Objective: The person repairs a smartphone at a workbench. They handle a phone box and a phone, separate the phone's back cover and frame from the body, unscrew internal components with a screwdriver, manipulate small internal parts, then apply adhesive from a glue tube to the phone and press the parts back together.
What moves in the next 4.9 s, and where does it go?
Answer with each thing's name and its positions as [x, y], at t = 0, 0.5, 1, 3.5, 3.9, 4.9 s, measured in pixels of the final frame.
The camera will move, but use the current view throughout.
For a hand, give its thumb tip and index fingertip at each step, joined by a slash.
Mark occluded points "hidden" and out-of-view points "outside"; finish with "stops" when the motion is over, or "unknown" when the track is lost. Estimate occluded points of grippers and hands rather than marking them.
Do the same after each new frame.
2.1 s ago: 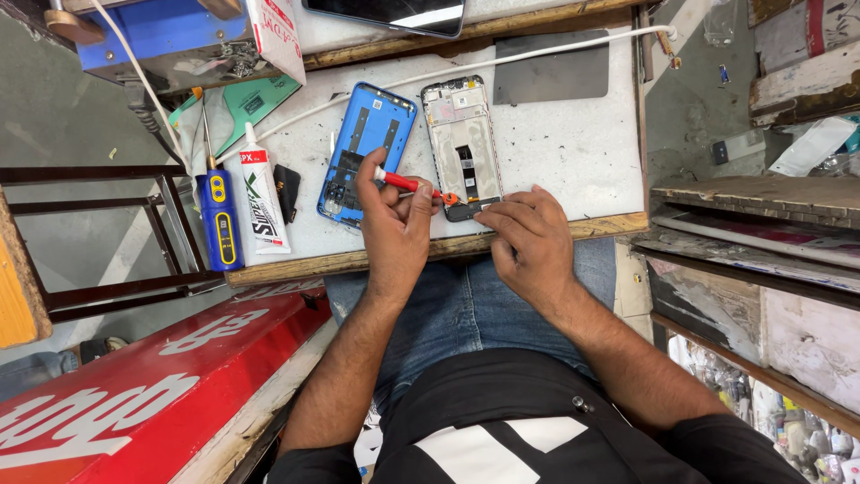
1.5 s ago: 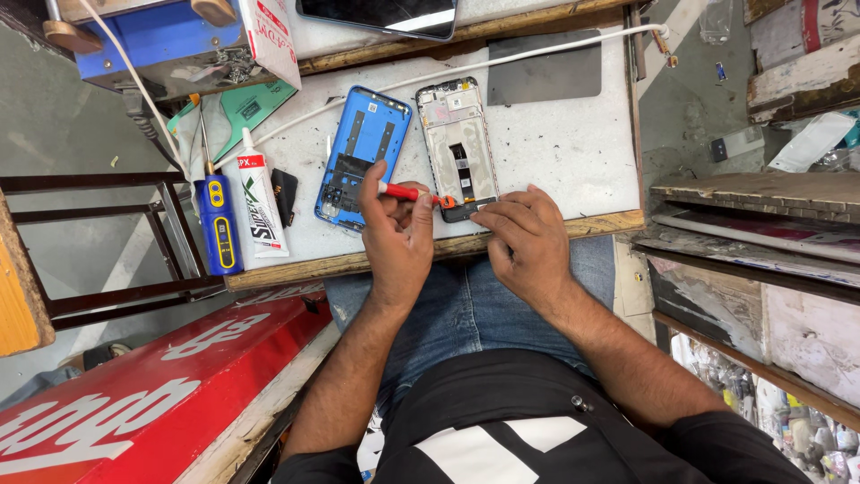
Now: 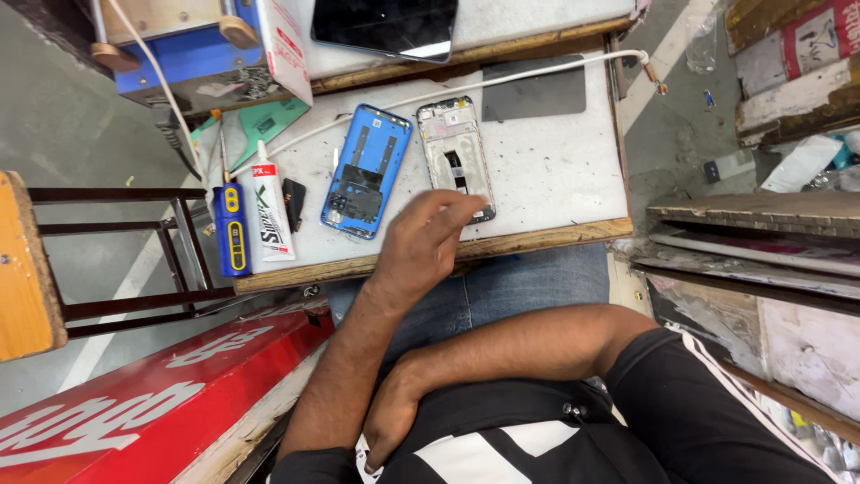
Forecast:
red precision screwdriver: hidden hidden hidden [380, 197] [368, 199] [351, 136]
black smartphone in a dark case: hidden hidden hidden hidden [623, 138] [630, 112]
left hand: [465, 225]/[488, 200] [470, 220]/[492, 193] [461, 211]/[474, 184] [395, 209]/[363, 174] [379, 204]/[368, 184] [363, 136]/[307, 103]

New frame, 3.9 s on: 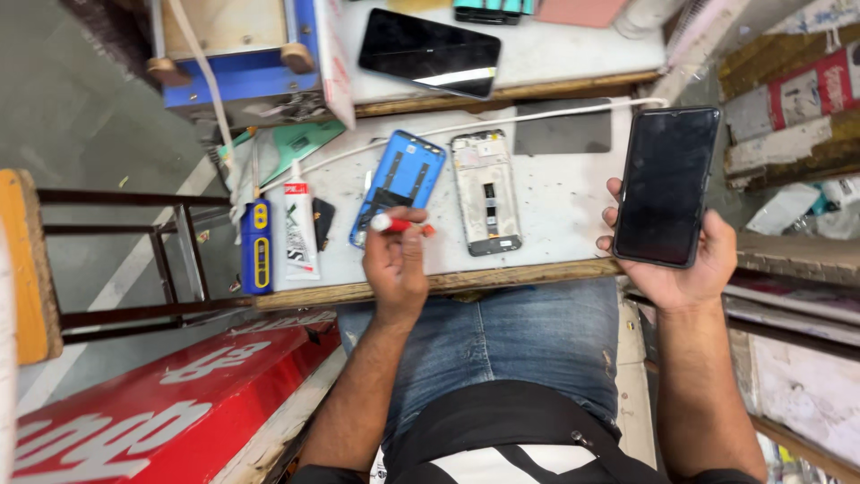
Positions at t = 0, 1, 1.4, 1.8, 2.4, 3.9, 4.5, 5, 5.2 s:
red precision screwdriver: [402, 225] [391, 163] [402, 215] [404, 218] [415, 221] [473, 248] [445, 239] [454, 240] [475, 236]
black smartphone in a dark case: [665, 187] [663, 161] [653, 160] [643, 146] [620, 128] stops
left hand: [413, 230]/[403, 210] [403, 164]/[353, 128] [412, 215]/[366, 183] [415, 221]/[370, 188] [426, 224]/[380, 191] [484, 253]/[456, 222] [459, 240]/[429, 219] [466, 239]/[444, 217] [474, 247]/[476, 224]
right hand: [714, 215]/[642, 174] [700, 162]/[637, 135] [693, 155]/[630, 137] [683, 132]/[619, 126] [652, 119]/[654, 91] [499, 252]/[502, 244] [511, 243]/[509, 217] [531, 233]/[516, 220] [532, 233]/[517, 222]

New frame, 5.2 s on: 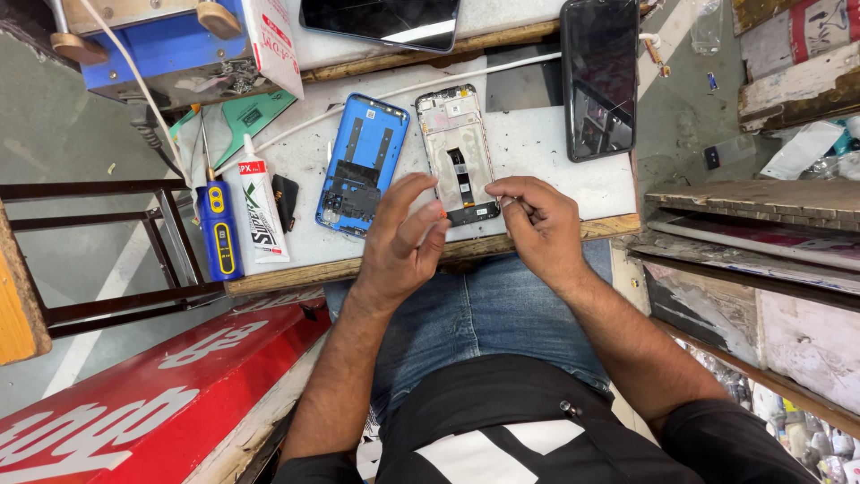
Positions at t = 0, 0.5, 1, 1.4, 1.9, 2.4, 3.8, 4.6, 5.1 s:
red precision screwdriver: [438, 210] [442, 208] [446, 215] hidden hidden hidden [381, 199] [419, 197] [420, 198]
left hand: [442, 221]/[434, 197] [446, 216]/[455, 188] [446, 217]/[456, 187] [446, 212]/[453, 189] [446, 223]/[457, 193] [445, 223]/[453, 196] [396, 196]/[336, 165] [438, 198]/[387, 159] [438, 199]/[386, 161]
right hand: [509, 200]/[492, 190] [510, 200]/[493, 191] [509, 204]/[491, 195] [497, 216]/[476, 206] [500, 211]/[479, 198] [498, 212]/[479, 201] [504, 264]/[495, 270] outside outside

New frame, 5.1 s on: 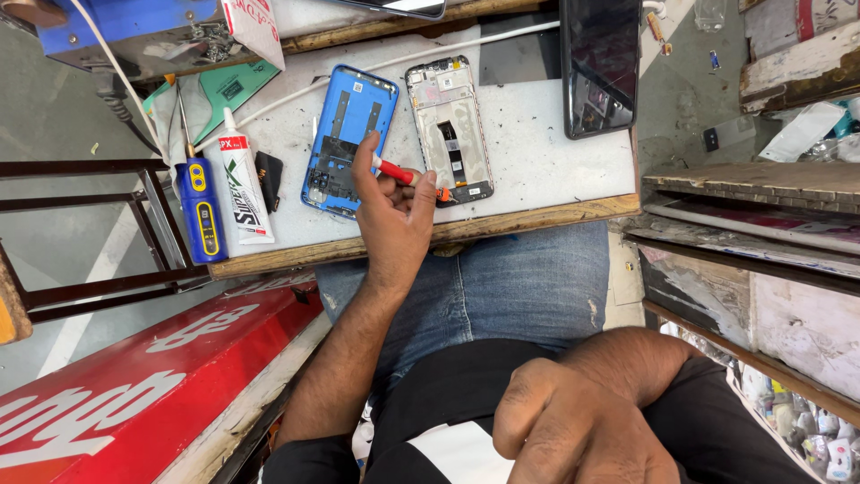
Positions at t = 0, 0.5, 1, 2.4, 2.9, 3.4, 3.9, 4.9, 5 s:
left hand: [429, 178]/[374, 138] [435, 186]/[382, 153] [438, 189]/[383, 156] [461, 217]/[482, 190] [470, 218]/[486, 190] [464, 214]/[482, 190] [463, 216]/[489, 195] [459, 216]/[481, 190] [434, 195]/[435, 167]
right hand: outside outside [505, 376]/[508, 379] [492, 358]/[502, 353] outside outside outside [528, 218]/[515, 220] [515, 211]/[509, 212]

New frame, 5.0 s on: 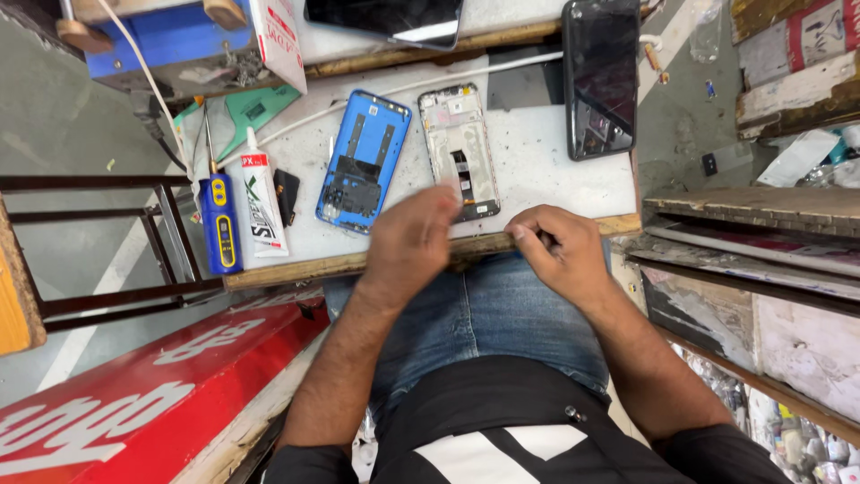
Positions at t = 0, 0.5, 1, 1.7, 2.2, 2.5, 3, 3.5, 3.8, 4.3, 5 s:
red precision screwdriver: hidden [359, 136] [429, 192] [433, 192] [444, 203] [499, 229] [493, 203] [487, 209] [486, 209] [485, 210] [304, 142]
left hand: [444, 211]/[447, 184] [374, 139]/[322, 104] [449, 194]/[398, 153] [455, 195]/[405, 156] [468, 205]/[434, 173] [502, 238]/[536, 231] [490, 231]/[521, 212] [488, 231]/[520, 206] [487, 224]/[520, 201] [496, 230]/[524, 209] [323, 140]/[266, 115]
right hand: [521, 228]/[515, 229] [526, 209]/[516, 201] [516, 214]/[508, 200] [518, 212]/[505, 201] [524, 216]/[514, 215] [521, 218]/[514, 211] [522, 214]/[519, 213] [516, 215]/[510, 205] [518, 215]/[510, 196] [515, 216]/[509, 199] [523, 212]/[508, 202]

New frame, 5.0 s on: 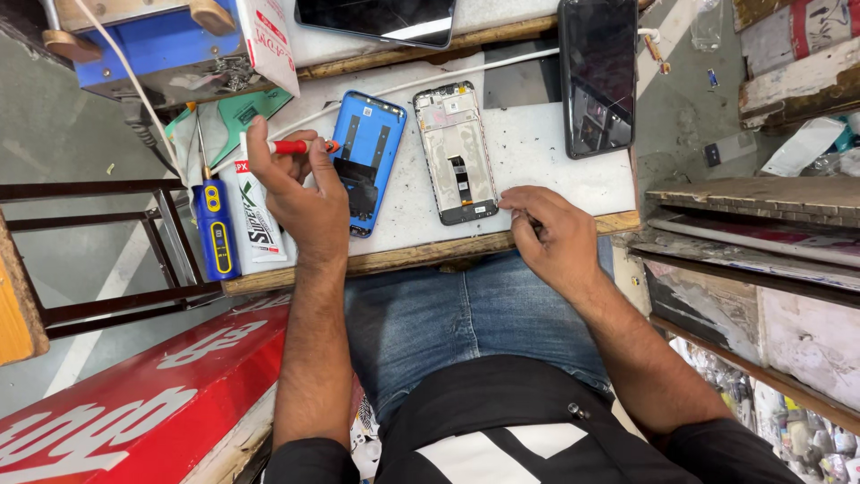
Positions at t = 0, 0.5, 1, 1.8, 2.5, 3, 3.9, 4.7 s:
red precision screwdriver: [298, 147] [417, 186] [425, 184] [466, 212] hidden hidden hidden [339, 200]
left hand: [317, 143]/[258, 121] [434, 185]/[380, 149] [447, 184]/[397, 147] [472, 227]/[497, 210] [476, 220]/[500, 194] [478, 212]/[503, 187] [480, 217]/[506, 192] [351, 220]/[336, 173]
right hand: [521, 211]/[506, 202] [512, 213]/[503, 198] [512, 215]/[501, 199] [511, 216]/[502, 199] [514, 215]/[505, 196] [515, 216]/[506, 197] [499, 221]/[503, 202] [502, 218]/[496, 199]

